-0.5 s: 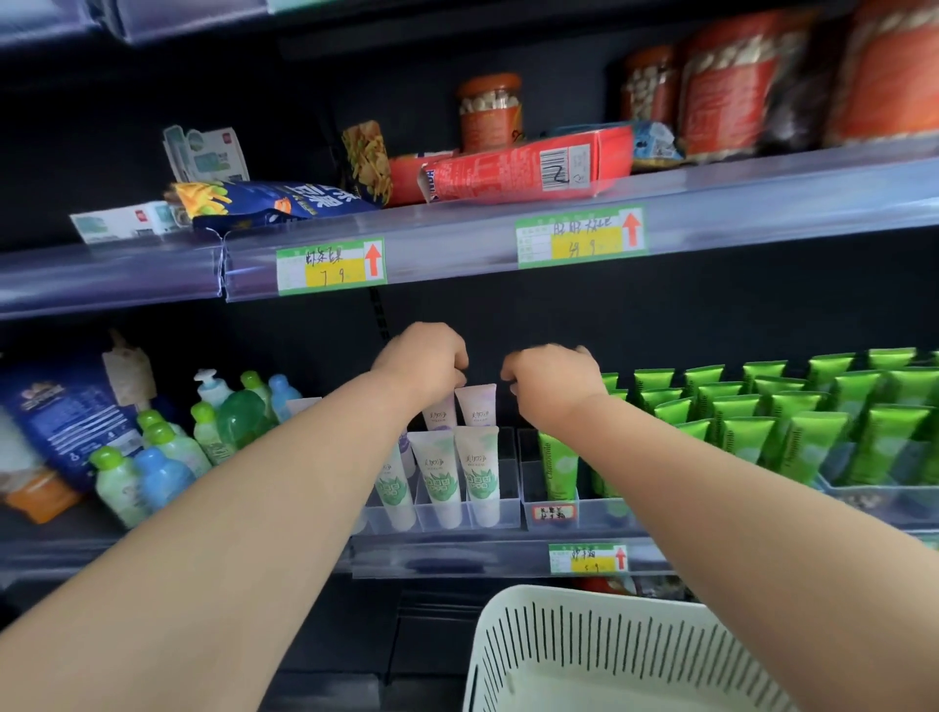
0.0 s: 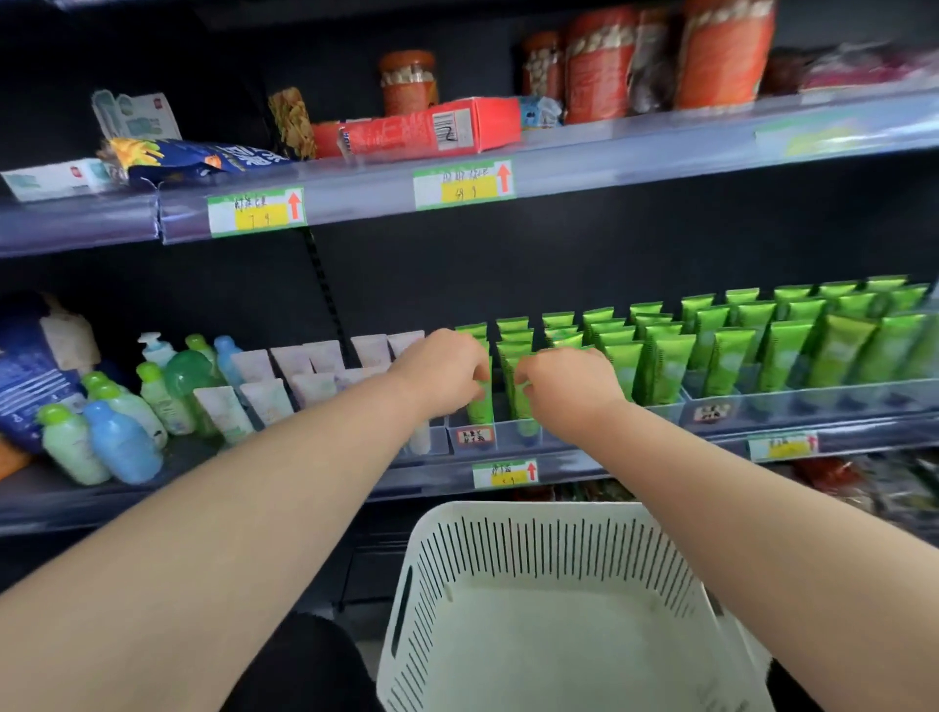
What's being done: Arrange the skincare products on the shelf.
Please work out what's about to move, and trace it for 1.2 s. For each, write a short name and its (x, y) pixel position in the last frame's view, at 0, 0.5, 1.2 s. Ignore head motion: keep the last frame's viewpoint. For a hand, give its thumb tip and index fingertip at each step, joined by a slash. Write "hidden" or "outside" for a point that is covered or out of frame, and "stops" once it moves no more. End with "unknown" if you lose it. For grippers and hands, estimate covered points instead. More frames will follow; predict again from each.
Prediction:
left hand: (480, 387)/(481, 381) (447, 427)/(456, 431) (454, 441)/(465, 438)
right hand: (543, 383)/(521, 377) (563, 426)/(541, 409) (566, 444)/(548, 423)

